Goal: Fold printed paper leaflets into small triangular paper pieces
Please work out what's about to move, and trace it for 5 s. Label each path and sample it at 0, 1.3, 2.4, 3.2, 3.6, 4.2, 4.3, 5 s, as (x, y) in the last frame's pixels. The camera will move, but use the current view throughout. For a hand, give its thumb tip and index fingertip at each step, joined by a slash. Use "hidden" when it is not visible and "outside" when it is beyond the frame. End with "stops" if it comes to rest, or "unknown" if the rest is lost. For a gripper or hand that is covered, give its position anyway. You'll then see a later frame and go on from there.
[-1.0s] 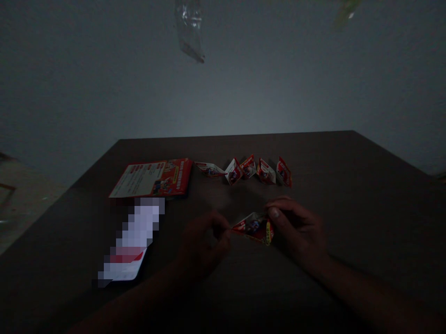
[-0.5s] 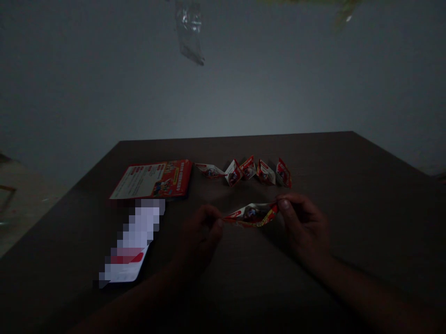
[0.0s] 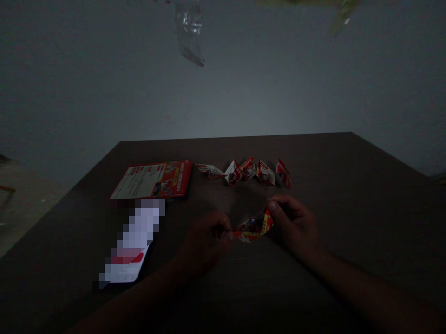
folded red and white paper leaflet: (252, 227) (250, 236) (244, 221) (247, 224) (247, 223) (247, 228) (249, 232) (245, 236)
left hand: (228, 235)/(229, 237) (246, 256)/(224, 263) (240, 242)/(234, 243) (238, 241)/(230, 242) (236, 242)/(229, 243) (238, 247)/(226, 248) (238, 249)/(226, 248) (244, 258)/(228, 247)
right hand: (268, 205)/(268, 206) (265, 217)/(263, 218) (246, 238)/(245, 242) (244, 241)/(249, 246) (248, 235)/(251, 242) (247, 242)/(253, 249) (248, 243)/(253, 250) (251, 240)/(263, 258)

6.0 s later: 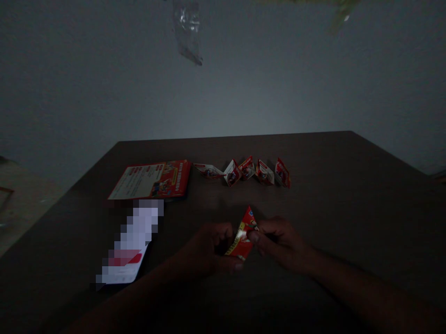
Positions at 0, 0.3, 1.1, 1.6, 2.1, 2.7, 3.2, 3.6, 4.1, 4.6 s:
folded red and white paper leaflet: (243, 236) (245, 236) (243, 233) (242, 231) (242, 233) (242, 234) (245, 239) (245, 239) (248, 259) (245, 262)
left hand: (243, 270)/(235, 254) (244, 267)/(233, 248) (241, 242)/(232, 247) (241, 242)/(234, 248) (239, 242)/(233, 248) (238, 241)/(238, 247) (241, 246)/(241, 249) (241, 247)/(238, 249) (245, 261)/(240, 273) (245, 258)/(232, 277)
right hand: (251, 238)/(264, 255) (252, 235)/(263, 254) (249, 237)/(263, 249) (248, 237)/(262, 248) (249, 235)/(261, 246) (248, 241)/(248, 242) (248, 249)/(251, 253) (247, 249)/(253, 253) (250, 266)/(262, 273) (248, 251)/(261, 269)

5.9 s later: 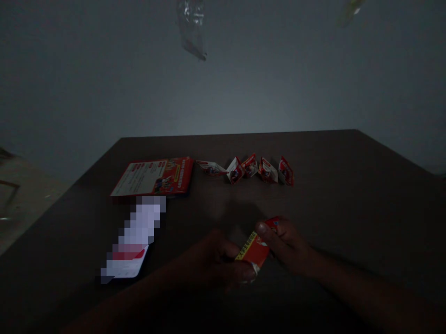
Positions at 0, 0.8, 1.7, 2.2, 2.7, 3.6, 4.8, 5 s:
folded red and white paper leaflet: (254, 251) (254, 249) (249, 222) (247, 219) (246, 211) (237, 215) (269, 179) (266, 179)
left hand: (254, 274)/(235, 293) (250, 260)/(243, 273) (236, 224)/(233, 233) (231, 226)/(235, 227) (224, 220)/(226, 219) (211, 220)/(218, 221) (226, 225)/(229, 207) (227, 226)/(231, 212)
right hand: (258, 229)/(266, 259) (258, 231)/(269, 258) (269, 208)/(270, 240) (262, 211)/(260, 222) (264, 209)/(260, 232) (252, 223)/(251, 228) (270, 194)/(278, 221) (269, 196)/(276, 225)

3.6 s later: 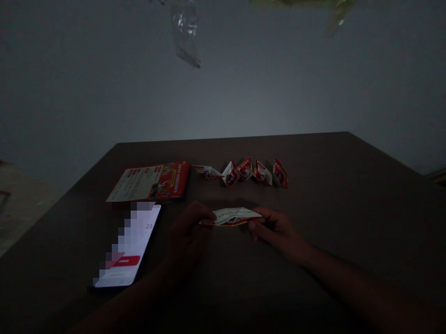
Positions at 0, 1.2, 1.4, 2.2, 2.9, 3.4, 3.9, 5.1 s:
folded red and white paper leaflet: (233, 217) (264, 181) (262, 181) (227, 226) (237, 236) (255, 226) (242, 223) (242, 232)
left hand: (208, 223)/(215, 224) (224, 228)/(226, 209) (224, 229)/(228, 215) (227, 233)/(230, 220) (231, 233)/(234, 236) (242, 259)/(247, 245) (239, 255)/(239, 245) (243, 250)/(248, 239)
right hand: (248, 225)/(248, 230) (266, 196)/(275, 222) (265, 197)/(273, 227) (243, 234)/(255, 254) (244, 230)/(251, 246) (251, 227)/(248, 243) (251, 226)/(252, 223) (246, 237)/(242, 230)

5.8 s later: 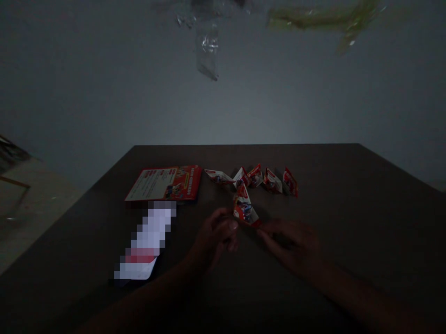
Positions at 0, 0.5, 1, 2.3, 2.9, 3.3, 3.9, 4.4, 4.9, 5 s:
folded red and white paper leaflet: (245, 207) (236, 169) (235, 173) stops
red and white leaflet with blue back: (164, 183) (164, 183) (164, 183) (164, 183) (164, 183) (165, 185) (163, 182) (215, 242) (250, 238) (247, 234)
left hand: (237, 223)/(234, 218) (242, 233)/(238, 225) (249, 244)/(243, 241) (195, 200)/(185, 198) (186, 192)/(183, 197) (185, 194)/(176, 193) (177, 185)/(174, 177) (249, 288)/(259, 288) (241, 259)/(246, 250) (235, 238)/(240, 233)
right hand: (262, 234)/(262, 237) (239, 180)/(238, 182) (237, 189)/(236, 186) (245, 237)/(245, 244) (246, 239)/(246, 245) (245, 239)/(245, 245) (243, 240)/(243, 245) (265, 255)/(248, 254) (291, 271)/(282, 267) (279, 257)/(274, 253)

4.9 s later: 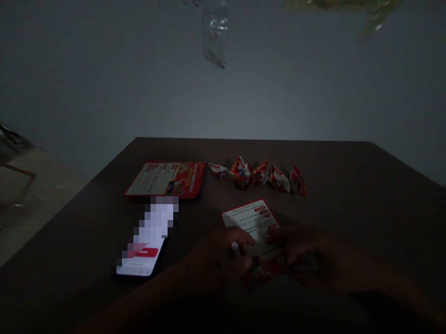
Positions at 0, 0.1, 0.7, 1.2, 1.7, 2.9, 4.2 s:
red and white leaflet with blue back: (256, 239) (252, 235) (254, 229) (254, 227) (254, 223) (257, 226) (257, 226)
left hand: (247, 262)/(251, 253) (240, 240)/(245, 234) (253, 257)/(254, 227) (252, 250)/(251, 223) (255, 269)/(258, 232) (255, 269)/(256, 233) (255, 273)/(257, 234)
right hand: (298, 276)/(289, 271) (285, 260)/(280, 256) (252, 221)/(257, 222) (268, 216)/(266, 204) (265, 211)/(265, 204) (267, 212)/(266, 204) (267, 209)/(271, 201)

